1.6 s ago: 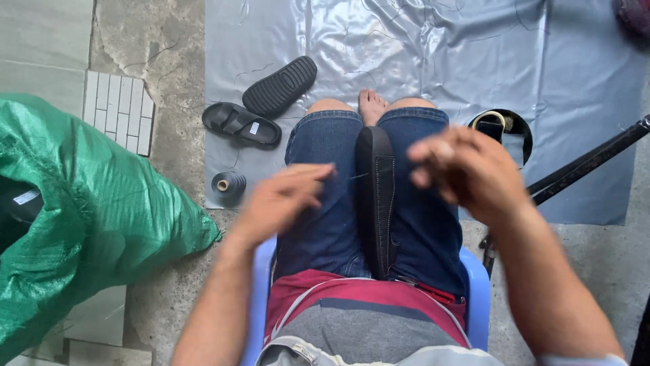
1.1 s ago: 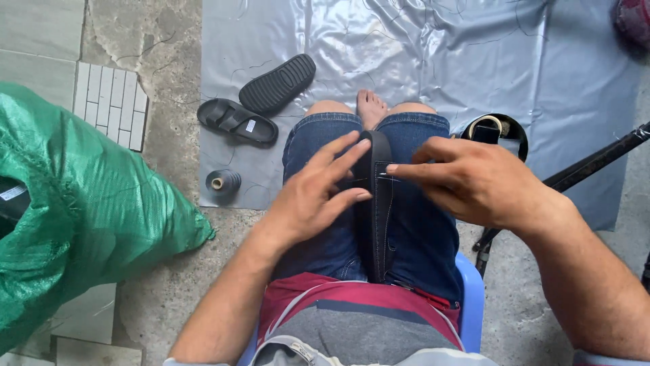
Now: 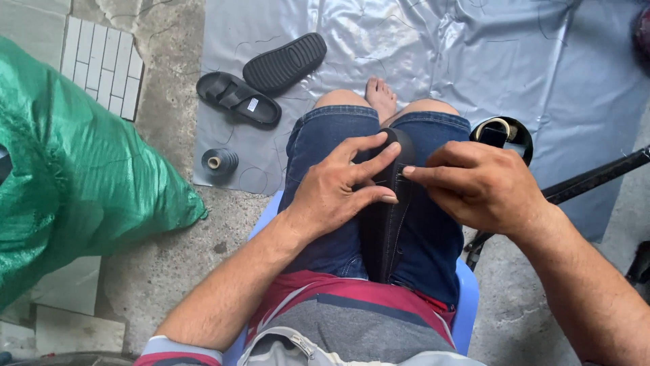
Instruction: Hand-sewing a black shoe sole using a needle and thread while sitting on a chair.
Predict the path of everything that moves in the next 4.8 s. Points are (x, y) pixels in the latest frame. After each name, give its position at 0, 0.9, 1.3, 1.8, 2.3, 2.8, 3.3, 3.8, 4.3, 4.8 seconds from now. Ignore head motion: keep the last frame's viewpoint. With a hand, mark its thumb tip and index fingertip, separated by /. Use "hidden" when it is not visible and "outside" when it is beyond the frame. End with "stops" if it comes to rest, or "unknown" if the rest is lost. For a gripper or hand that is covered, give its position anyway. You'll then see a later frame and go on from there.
black sandal with stitched sole: (387, 204) (385, 214) (391, 208) (388, 211) (396, 215) (393, 213) (392, 213) (408, 218) (387, 206) (387, 206)
sewing awl: (405, 175) (407, 174) (405, 174) hidden hidden hidden hidden (480, 121) (476, 122) (443, 147)
length of gray thread: hidden (377, 192) (385, 178) (423, 166) (438, 199) (412, 182) (407, 193) (377, 203) (405, 166) (421, 182)
left hand: (391, 198)/(397, 152) (356, 210)/(359, 208) (375, 188)/(380, 163) (366, 189)/(403, 157) (421, 186)/(422, 174) (401, 179)/(406, 173) (383, 204)/(389, 192) (349, 242)/(373, 229) (365, 194)/(384, 172) (248, 152)/(261, 149)
right hand: (427, 175)/(405, 172) (423, 184)/(411, 174) (416, 187)/(408, 175) (491, 178)/(461, 140) (484, 188)/(451, 154) (424, 180)/(418, 188) (422, 204)/(421, 199) (446, 129)/(443, 140) (436, 130)/(434, 144) (494, 188)/(488, 184)

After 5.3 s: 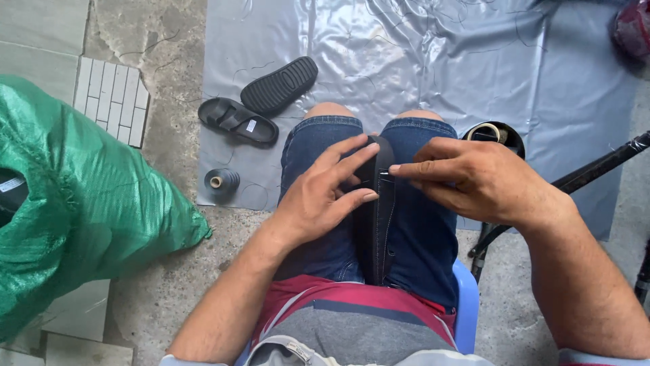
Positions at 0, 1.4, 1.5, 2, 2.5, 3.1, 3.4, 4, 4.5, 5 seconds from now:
black sandal with stitched sole: (375, 210) (374, 210) (374, 210) (374, 212) (376, 211) (373, 215) (377, 216) (379, 216) (387, 223) (375, 213)
sewing awl: (391, 173) (394, 173) (392, 173) (391, 175) (390, 174) (394, 180) (397, 182) (401, 188) (445, 140) (450, 141)
length of gray thread: hidden hidden hidden (363, 190) (370, 177) (401, 171) (407, 175) (390, 177) (367, 213) (385, 170)
left hand: (370, 196)/(375, 148) (383, 195)/(385, 154) (385, 194)/(386, 152) (335, 208)/(339, 206) (364, 187)/(365, 160) (376, 194)/(387, 154) (397, 182)/(398, 164) (372, 196)/(378, 193) (355, 245)/(372, 252) (354, 193)/(371, 167)
right hand: (420, 184)/(390, 171) (405, 177)/(396, 172) (399, 174)/(396, 171) (403, 181)/(393, 170) (402, 184)/(391, 170) (462, 180)/(430, 144) (447, 191)/(420, 151) (400, 196)/(403, 188) (412, 158)/(409, 160) (411, 160)/(413, 169)

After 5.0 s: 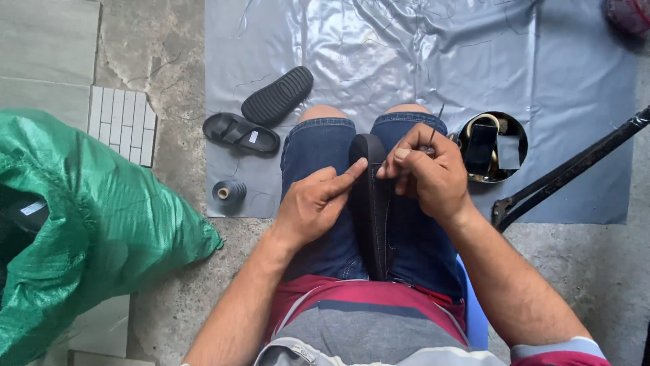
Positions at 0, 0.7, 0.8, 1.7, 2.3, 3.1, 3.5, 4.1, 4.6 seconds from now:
black sandal with stitched sole: (371, 207) (366, 208) (366, 207) (370, 207) (373, 216) (371, 215) (372, 220) (377, 224) (374, 217)
sewing awl: (435, 131) (381, 170) (380, 167) (386, 167) (387, 163) (381, 167) hidden hidden hidden
length of gray thread: (376, 165) (353, 178) hidden hidden hidden hidden hidden (388, 166) (389, 171)
left hand: (349, 190)/(363, 164) (347, 193)/(344, 147) (361, 194)/(358, 142) (376, 184)/(375, 144) (340, 186)/(348, 181) (365, 184)/(361, 163) (376, 181)/(387, 153) (381, 169)/(383, 156) (366, 154)/(366, 144)
right hand: (399, 153)/(402, 162) (416, 175)/(381, 163) (411, 172)/(379, 163) (408, 166)/(384, 163) (398, 175)/(388, 165) (391, 176)/(381, 163) (440, 154)/(412, 131) (384, 158)/(378, 130) (399, 144)/(394, 144)

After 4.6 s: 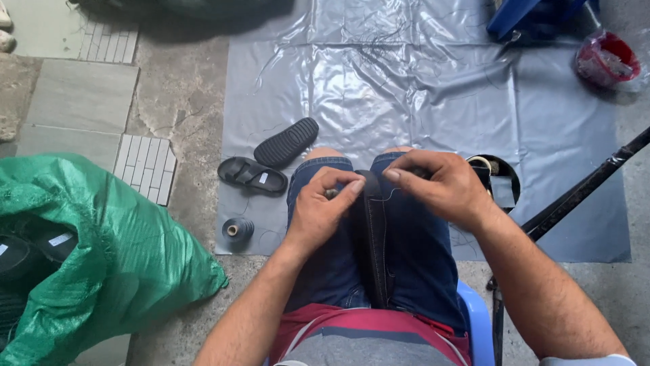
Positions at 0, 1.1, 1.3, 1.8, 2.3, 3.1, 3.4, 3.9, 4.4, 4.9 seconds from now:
sewing awl: hidden hidden (389, 207) (392, 205) (406, 171) (387, 195) (380, 204) stops
length of gray thread: (382, 198) (377, 203) (375, 199) (374, 208) (369, 198) (382, 190) (384, 189) (387, 188) (389, 187) (378, 193)
left hand: (362, 185)/(362, 177) (365, 215)/(367, 209) (365, 222)/(370, 215) (358, 216)/(364, 195) (342, 239)/(354, 217) (272, 193)/(287, 201) (345, 214)/(346, 179) (371, 219)/(369, 178) (371, 220)/(372, 182) (364, 215)/(358, 180)
right hand: (388, 175)/(385, 176) (388, 190)/(395, 199) (389, 210)/(386, 195) (387, 215)/(393, 209) (381, 181)/(383, 186) (426, 178)/(411, 156) (405, 212)/(380, 200) (405, 208)/(382, 199) (399, 203)/(379, 199) (393, 205)/(384, 198)

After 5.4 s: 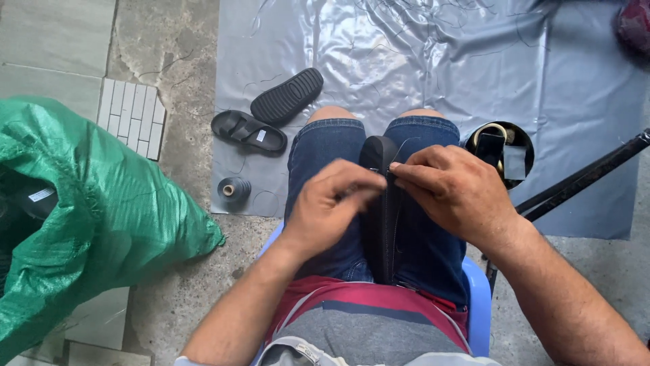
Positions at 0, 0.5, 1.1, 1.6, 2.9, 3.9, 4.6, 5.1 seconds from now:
black sandal with stitched sole: (380, 210) (381, 210) (385, 215) (383, 216) (378, 213) (378, 239) (382, 217) (370, 209)
sewing awl: (390, 172) hidden hidden (399, 162) (412, 184) hidden hidden hidden
red-handled thread snips: hidden hidden hidden hidden hidden (412, 278) (421, 226) (428, 181)
length of gray thread: (380, 172) (394, 166) (412, 159) (384, 162) (380, 170) hidden hidden hidden
left hand: (375, 192)/(381, 181) (357, 182)/(388, 152) (399, 184)/(404, 163) (381, 159)/(381, 155) (350, 184)/(365, 160) (382, 181)/(391, 171) (379, 164)/(382, 156) (353, 162)/(352, 163)
right hand: (406, 180)/(395, 171) (416, 185)/(398, 173) (455, 191)/(426, 158) (416, 156)/(394, 151) (391, 171)/(396, 174) (421, 290)/(417, 275) (441, 256)/(434, 249) (431, 189)/(426, 172)

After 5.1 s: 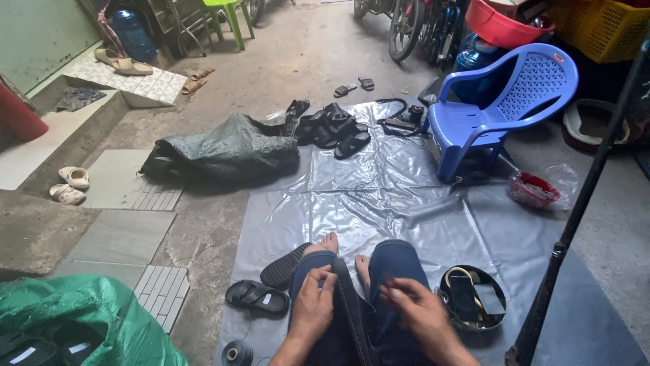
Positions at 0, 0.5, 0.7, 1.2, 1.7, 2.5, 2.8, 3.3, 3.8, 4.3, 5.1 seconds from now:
black sandal with stitched sole: (351, 317) (358, 319) (358, 326) (358, 328) (358, 328) (358, 328) (358, 328) (358, 328) (358, 328) (384, 328) (392, 324)
red-handled thread snips: (391, 292) (364, 297) (364, 303) (378, 295) (365, 290) (364, 288) (364, 288) (364, 288) (388, 292) (435, 294) (435, 294)
left hand: (333, 279)/(334, 282) (339, 290)/(342, 293) (345, 297)/(346, 297) (343, 292)/(340, 293) (337, 295)/(340, 297) (340, 294)/(343, 297) (341, 294)/(343, 297) (348, 292)/(347, 299) (339, 301)/(339, 276) (384, 295)/(390, 280) (401, 290)/(410, 281)
right hand: (393, 296)/(389, 286) (362, 306)/(361, 302) (365, 314)/(364, 308) (380, 297)/(373, 290) (365, 300)/(362, 282) (363, 297)/(360, 281) (362, 295)/(360, 284) (361, 297)/(364, 287) (383, 300)/(385, 288) (426, 300)/(429, 288) (430, 300)/(431, 286)

